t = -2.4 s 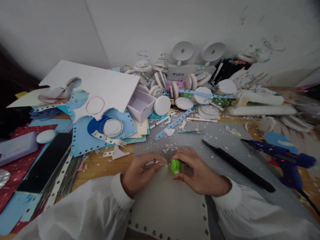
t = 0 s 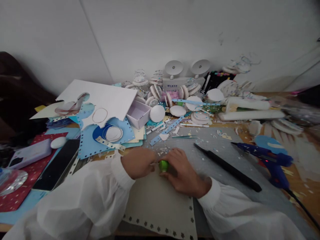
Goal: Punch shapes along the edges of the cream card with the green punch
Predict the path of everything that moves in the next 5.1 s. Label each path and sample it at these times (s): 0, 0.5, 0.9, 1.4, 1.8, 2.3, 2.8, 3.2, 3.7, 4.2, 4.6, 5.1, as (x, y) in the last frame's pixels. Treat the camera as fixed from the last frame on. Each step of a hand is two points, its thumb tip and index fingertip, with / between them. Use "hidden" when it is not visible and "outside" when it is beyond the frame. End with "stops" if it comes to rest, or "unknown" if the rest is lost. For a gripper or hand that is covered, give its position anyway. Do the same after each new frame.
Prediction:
green craft punch: (163, 165) (162, 171) (165, 168) (155, 174) (153, 177) (160, 169) stops
cream card with punched edges: (160, 202) (155, 206) (161, 202) (158, 201) (154, 201) (158, 196) stops
teal tweezers: (185, 137) (185, 137) (185, 137) (185, 137) (176, 135) (172, 150) (178, 170) (177, 169) (179, 169) (181, 163) (178, 161) (178, 158)
left hand: (152, 166)/(151, 168) (149, 172)/(146, 178) (167, 177)/(160, 170) (152, 182)/(157, 170) (152, 183)/(156, 172) (159, 177)/(160, 165) (162, 175)/(161, 164) stops
right hand: (162, 172)/(160, 164) (159, 179)/(158, 167) (159, 175)/(161, 164) (185, 146)/(178, 144) (180, 139)/(176, 139) (171, 148)/(172, 147) (171, 168)/(167, 170) (172, 169)/(167, 169) (173, 166)/(166, 168) (174, 164)/(171, 163) (168, 165)/(164, 161) (170, 162)/(167, 162)

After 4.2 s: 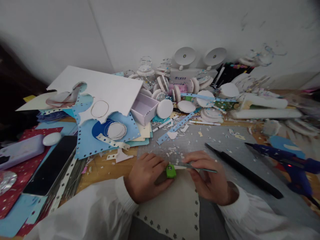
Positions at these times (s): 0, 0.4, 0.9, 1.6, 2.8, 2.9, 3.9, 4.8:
green craft punch: (171, 172) (170, 173) (170, 173) (172, 176) (172, 178) (172, 177) (172, 178) (174, 180)
cream card with punched edges: (170, 205) (170, 206) (169, 205) (170, 205) (171, 206) (172, 205) (172, 207) (172, 211)
teal tweezers: (198, 168) (193, 165) (193, 162) (196, 153) (197, 150) (196, 150) (210, 160) (192, 165)
left hand: (173, 177)/(172, 166) (172, 177)/(171, 166) (173, 177)/(172, 166) (173, 181)/(173, 168) (173, 182)/(175, 169) (172, 182)/(174, 169) (173, 183)/(176, 169) (176, 181)/(177, 172)
right hand: (190, 169)/(190, 170) (182, 169)/(179, 166) (184, 166)/(182, 166) (186, 156)/(184, 154) (187, 154)/(189, 152) (185, 153)/(187, 153) (193, 167)/(194, 167) (181, 173)/(179, 175)

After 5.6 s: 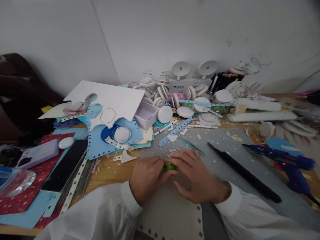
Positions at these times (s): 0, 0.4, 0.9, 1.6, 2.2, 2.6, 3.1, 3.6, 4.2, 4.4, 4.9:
green craft punch: (170, 167) (184, 156) (176, 167) (174, 170) (175, 169) (174, 170) (175, 169) (176, 167) (172, 164) (175, 164) (173, 160)
cream card with punched edges: (171, 210) (175, 204) (169, 206) (165, 206) (163, 203) (173, 209) (176, 206) (178, 203) (172, 196) (172, 195) (172, 200)
left hand: (177, 173)/(164, 171) (164, 168)/(164, 173) (162, 170)/(162, 175) (160, 169)/(161, 175) (161, 167)/(162, 171) (180, 182)/(171, 167) (181, 179)/(170, 167) (179, 173)/(172, 165) (178, 173)/(167, 163) (175, 172)/(171, 165) (178, 173)/(167, 167)
right hand: (176, 178)/(168, 161) (186, 163)/(184, 152) (178, 177)/(171, 161) (174, 183)/(168, 165) (172, 177)/(173, 168) (176, 175)/(176, 171) (180, 175)/(178, 170) (181, 170)/(177, 168) (173, 169)/(170, 161) (174, 168)/(175, 157) (171, 167)/(175, 156)

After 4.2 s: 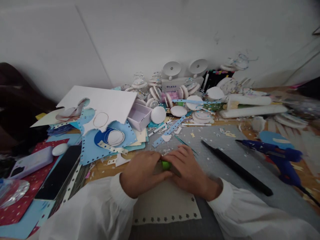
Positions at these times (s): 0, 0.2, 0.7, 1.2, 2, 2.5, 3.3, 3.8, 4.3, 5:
green craft punch: (166, 165) (168, 165) (166, 160) (174, 148) (177, 144) (165, 175) (183, 148) (184, 148) (184, 147) (178, 155)
cream card with punched edges: (165, 197) (166, 196) (165, 201) (161, 203) (130, 201) (125, 201) (126, 198) (85, 122) (85, 95) (90, 96)
stack of white paper circles: (116, 138) (116, 138) (116, 138) (116, 138) (116, 138) (116, 138) (116, 138) (116, 138) (116, 138) (148, 129)
left hand: (171, 173)/(161, 164) (168, 172)/(164, 166) (170, 173)/(161, 168) (148, 173)/(155, 174) (117, 175)/(128, 167) (170, 178)/(172, 164) (109, 184)/(113, 167) (49, 127)/(57, 126) (80, 91)/(94, 102) (150, 130)/(144, 119)
right hand: (166, 169)/(163, 162) (167, 168)/(167, 158) (164, 168)/(168, 156) (175, 150)/(175, 147) (180, 149)/(176, 143) (170, 172)/(156, 170) (183, 154)/(186, 147) (185, 153)/(187, 146) (184, 152)/(186, 146) (179, 160)/(179, 151)

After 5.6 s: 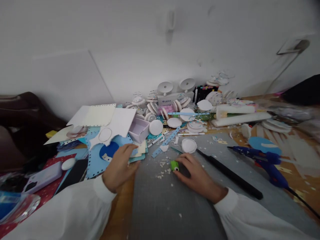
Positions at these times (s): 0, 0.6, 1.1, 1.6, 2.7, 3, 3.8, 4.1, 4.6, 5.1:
dark blue paper circle: (109, 151) (111, 144) (106, 136) (109, 133) (112, 142) stops
light blue card with punched edges: (98, 163) (98, 163) (98, 163) (106, 160) hidden hidden (172, 232) outside (165, 232) (165, 227)
white foam board with cutouts: (113, 120) (111, 121) (107, 117) (105, 116) (111, 119) stops
left hand: (139, 160)/(140, 147) (116, 148)/(105, 138) (114, 139)/(103, 131) (115, 137)/(106, 130) (126, 168)/(125, 152) (127, 198)/(135, 182) (148, 205)/(152, 202) (152, 186)/(161, 190) (155, 192)/(162, 185) (154, 195)/(162, 187)
right hand: (176, 170)/(174, 162) (176, 170)/(174, 163) (162, 160)/(158, 156) (122, 151)/(124, 147) unknown

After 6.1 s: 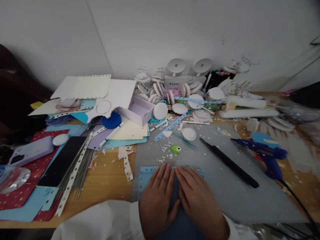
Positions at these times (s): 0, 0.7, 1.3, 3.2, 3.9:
light blue card with punched edges: (175, 207) (177, 204) (173, 209) (150, 207) (132, 204)
left hand: (181, 200)/(178, 172) (167, 200)/(170, 171) (155, 194)/(158, 169) (141, 234)/(149, 201) (168, 209)/(173, 183)
right hand: (183, 184)/(174, 172) (191, 186)/(186, 171) (194, 189)/(188, 172) (185, 207)/(177, 193) (223, 165)/(225, 159)

